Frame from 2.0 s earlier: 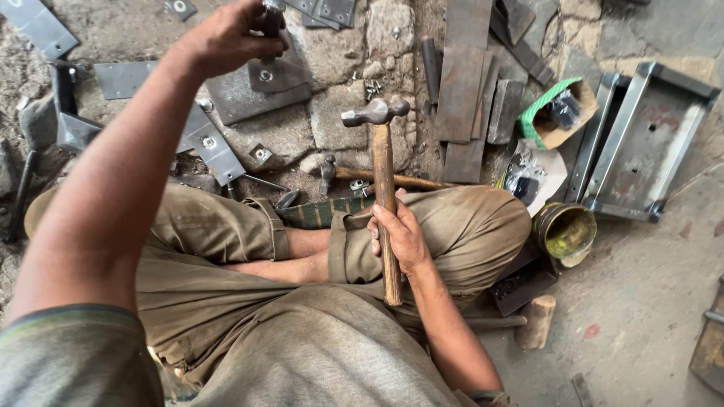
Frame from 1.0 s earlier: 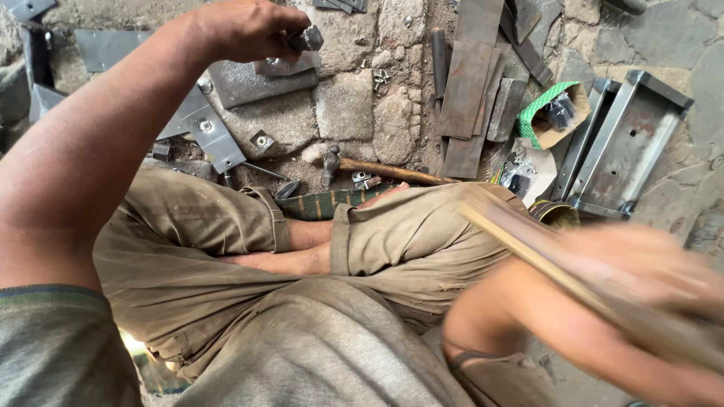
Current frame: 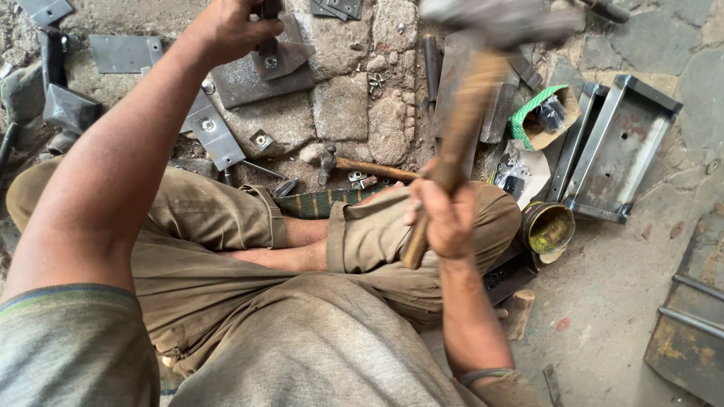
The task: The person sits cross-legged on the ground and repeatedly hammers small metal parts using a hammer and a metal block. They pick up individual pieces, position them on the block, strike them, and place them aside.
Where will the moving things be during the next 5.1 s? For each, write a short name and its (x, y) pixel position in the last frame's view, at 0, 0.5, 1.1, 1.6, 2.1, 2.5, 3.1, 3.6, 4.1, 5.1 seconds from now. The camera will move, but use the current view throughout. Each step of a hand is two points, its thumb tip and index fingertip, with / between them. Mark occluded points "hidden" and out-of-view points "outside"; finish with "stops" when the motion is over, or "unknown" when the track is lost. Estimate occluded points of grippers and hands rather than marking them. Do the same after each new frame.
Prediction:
ball-peen hammer with wooden handle: (466, 119) (381, 120) (404, 126) (613, 166) (362, 174) (371, 191) hidden hidden hidden (351, 192)
dark steel punch bar: (267, 20) (279, 30) (254, 12) (258, 24) (180, 26) (124, 70) (102, 67) (82, 65) (97, 60) outside
brownish tapered metal plate: (282, 60) (282, 60) (282, 60) (282, 60) (282, 60) (282, 60) (235, 129) (213, 138) stops
grey tapered metal plate: (165, 111) (165, 111) (165, 111) (165, 111) (165, 111) (165, 111) (165, 111) (165, 111) (179, 111) (266, 68)
left hand: (281, 28)/(273, 13) (284, 44)/(275, 22) (269, 19)/(261, 7) (270, 27)/(250, 1) (189, 15)/(154, 3) (71, 32)/(71, 37) unknown
right hand: (431, 188)/(425, 180) (377, 119)/(378, 110) (397, 179)/(398, 177) (686, 160)/(684, 109) (360, 197)/(363, 201) (320, 66)/(307, 25) (273, 123)/(285, 107) (209, 49)/(212, 28) (189, 79)/(200, 49) (337, 198)/(353, 179)

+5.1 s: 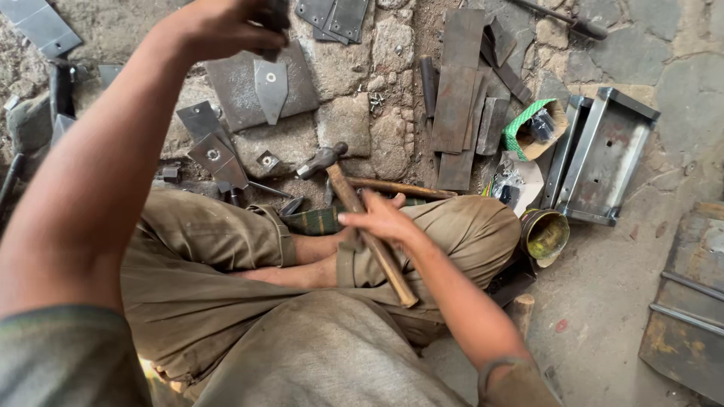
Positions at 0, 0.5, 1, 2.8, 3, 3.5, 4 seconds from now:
ball-peen hammer with wooden handle: (354, 207) (398, 211) (392, 201) (569, 203) (389, 111) (415, 141) hidden
dark steel punch bar: (271, 19) (287, 39) (293, 38) hidden (260, 48) (260, 57) (260, 47)
left hand: (278, 41)/(280, 30) (288, 59)/(290, 47) (290, 58)/(293, 47) unknown
right hand: (340, 213)/(354, 193) (386, 239)/(385, 220) (382, 230)/(383, 214) (481, 153)/(503, 128) (378, 154)/(387, 140) (402, 191)/(407, 175) unknown

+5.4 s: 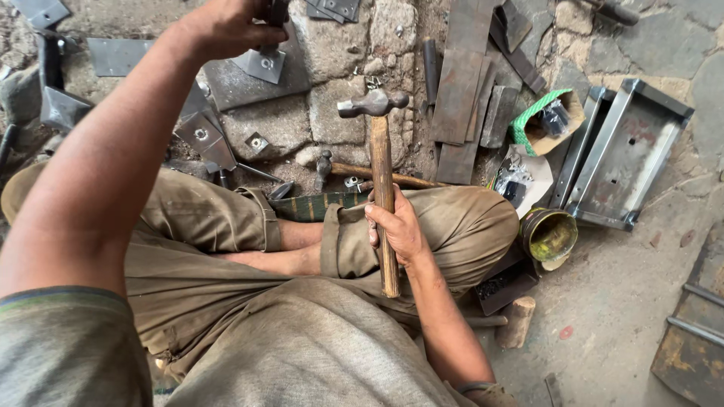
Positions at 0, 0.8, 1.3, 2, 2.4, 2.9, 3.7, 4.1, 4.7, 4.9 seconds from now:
ball-peen hammer with wooden handle: (382, 175) (622, 228) (425, 117) (596, 173) (424, 98) (381, 163) (390, 162) (388, 159) (400, 145) (567, 153)
dark steel punch bar: (274, 16) (291, 35) (261, 30) (280, 29) (223, 31) (258, 47) (265, 19) (280, 21) (289, 25) (290, 26)
grey tapered metal plate: (262, 63) (262, 63) (262, 63) (262, 63) (262, 63) (266, 49) (262, 62) stops
left hand: (279, 32)/(278, 16) (287, 54)/(286, 36) (272, 25)/(269, 18) (284, 41)/(278, 19) (256, 41)/(232, 25) (253, 80)/(264, 36) (272, 37)/(274, 26) (277, 47)/(275, 25) (283, 50)/(284, 33) (285, 49)/(285, 35)
right hand: (369, 208)/(373, 199) (633, 225)/(681, 197) (404, 179)/(412, 164) (571, 143)/(616, 115) (404, 164)/(409, 150) (369, 207)/(374, 194) (371, 207)/(377, 193) (370, 204)/(375, 190) (388, 201)/(392, 187) (465, 210)/(476, 196)

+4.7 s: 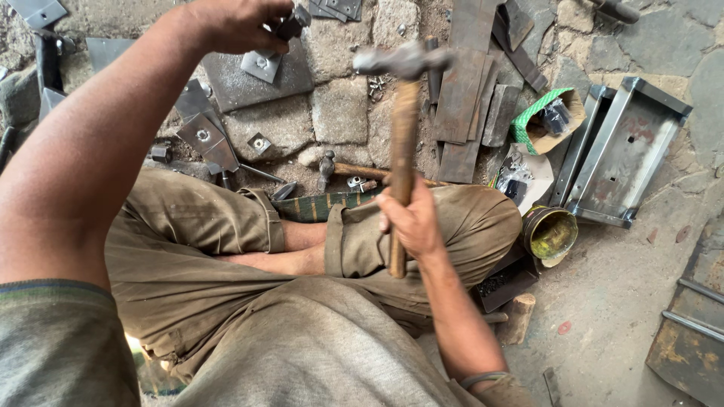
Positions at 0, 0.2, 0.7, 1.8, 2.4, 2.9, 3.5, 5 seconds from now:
ball-peen hammer with wooden handle: (403, 145) (573, 155) (624, 233) (620, 261) (404, 132) (382, 170) (382, 168) (582, 152)
dark steel punch bar: (290, 24) (291, 24) (294, 31) (268, 20) (231, 26) (239, 21) (253, 14) (253, 23)
grey tapered metal plate: (262, 62) (262, 62) (262, 62) (262, 62) (259, 44) (265, 65) stops
left hand: (284, 49)/(285, 31) (285, 48)/(285, 33) (289, 54)/(286, 36) (273, 40)/(268, 18) (270, 37)/(227, 27) (243, 56)/(242, 19) (261, 32)/(260, 7) (266, 24)/(258, 14)
right hand: (390, 201)/(395, 187) (471, 211)/(481, 198) (593, 248)/(606, 211) (674, 258)/(701, 215) (388, 197)/(395, 184) (369, 218)/(373, 204) (367, 217)/(370, 202) (500, 200)/(508, 185)

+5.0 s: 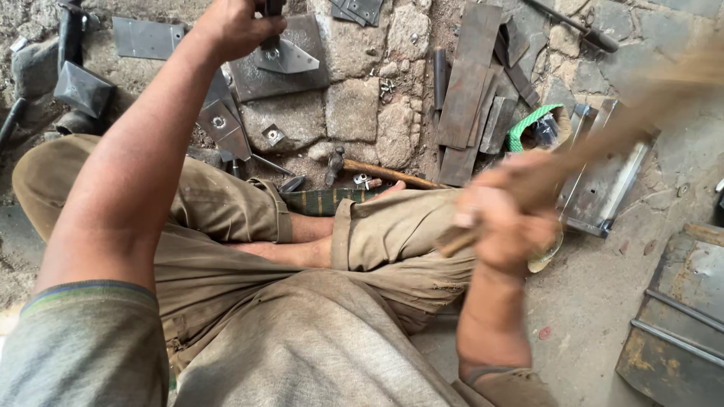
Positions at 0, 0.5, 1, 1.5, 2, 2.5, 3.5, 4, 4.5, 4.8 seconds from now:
ball-peen hammer with wooden handle: (583, 153) (363, 103) (457, 279) outside (455, 277) (335, 204) (340, 213) stops
dark steel punch bar: (270, 20) (263, 16) (191, 95) (271, 83) (225, 157) (132, 37) (136, 37) (138, 37) (138, 34) (120, 24)
brownish tapered metal plate: (224, 129) (224, 129) (224, 129) (224, 129) (224, 129) (224, 129) (234, 125) (240, 101) (346, 31) (351, 42)
grey tapered metal plate: (286, 58) (286, 58) (286, 58) (286, 58) (286, 58) (286, 58) (257, 129) (251, 100) (354, 33) (381, 61)
long rectangular metal plate: (218, 93) (218, 93) (218, 93) (218, 93) (218, 93) (218, 93) (218, 93) (193, 104) (298, 33) (327, 59)
left hand: (282, 22)/(275, 13) (276, 27)/(265, 5) (212, 109)/(205, 88) (248, 101)/(238, 81) (216, 182)/(212, 155) outside unknown
right hand: (508, 194)/(518, 179) (368, 152)/(373, 137) (417, 284)/(423, 269) (450, 333)/(460, 309) (404, 245)/(408, 224) (321, 211)/(330, 206) (258, 134)/(276, 109) (259, 115)/(280, 90) (351, 46)/(377, 23) (279, 5)/outside

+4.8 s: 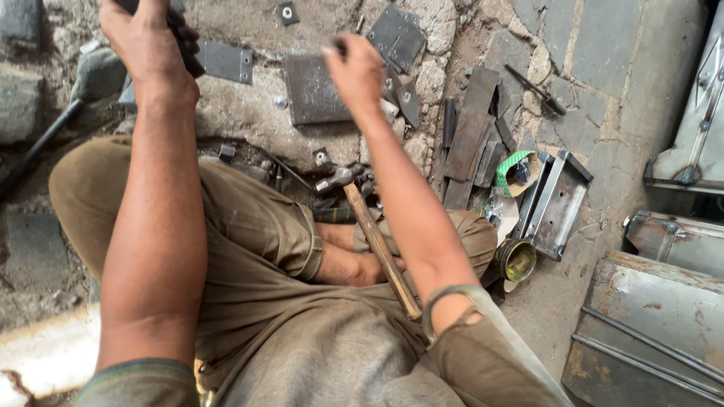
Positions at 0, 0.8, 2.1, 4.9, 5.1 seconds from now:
ball-peen hammer with wooden handle: (371, 232) (371, 232) (365, 230) (459, 153) (465, 166)
dark steel punch bar: (179, 40) (186, 54) (330, 53) (294, 66) (292, 68)
small square metal plate: (287, 14) (294, 20) (315, 96) stops
left hand: outside outside/(169, 14) (334, 66)/(335, 60) (305, 70)/(303, 62) (305, 58)/(299, 47)
right hand: (323, 45)/(336, 36) (283, 25)/outside (343, 243)/(353, 223) (416, 187)/(409, 187) (421, 204)/(412, 205)

